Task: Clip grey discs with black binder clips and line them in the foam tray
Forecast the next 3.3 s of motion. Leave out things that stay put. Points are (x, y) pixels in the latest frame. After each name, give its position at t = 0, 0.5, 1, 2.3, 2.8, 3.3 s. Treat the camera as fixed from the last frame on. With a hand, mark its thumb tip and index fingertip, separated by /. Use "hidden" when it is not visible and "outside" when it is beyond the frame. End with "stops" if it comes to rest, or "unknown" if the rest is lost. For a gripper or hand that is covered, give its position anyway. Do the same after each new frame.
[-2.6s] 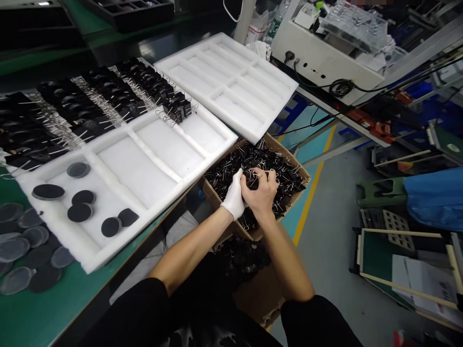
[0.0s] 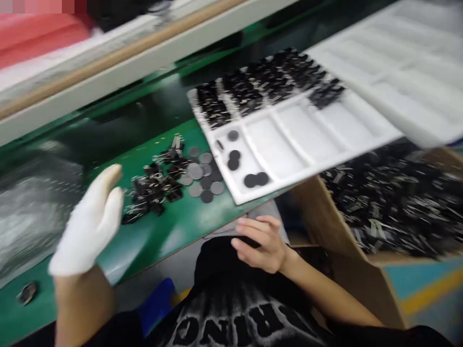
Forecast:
handful of black binder clips: hidden hidden (405, 208) outside (152, 131) (144, 179)
left hand: (127, 196)/(123, 165) (404, 198)/(390, 200) (416, 192)/(396, 205) (451, 147)/outside (124, 113)/(170, 104) (135, 179)/(141, 169)
right hand: (236, 244)/(229, 241) outside (412, 196)/(409, 192) outside (120, 121)/(139, 85) (147, 187)/(147, 163)

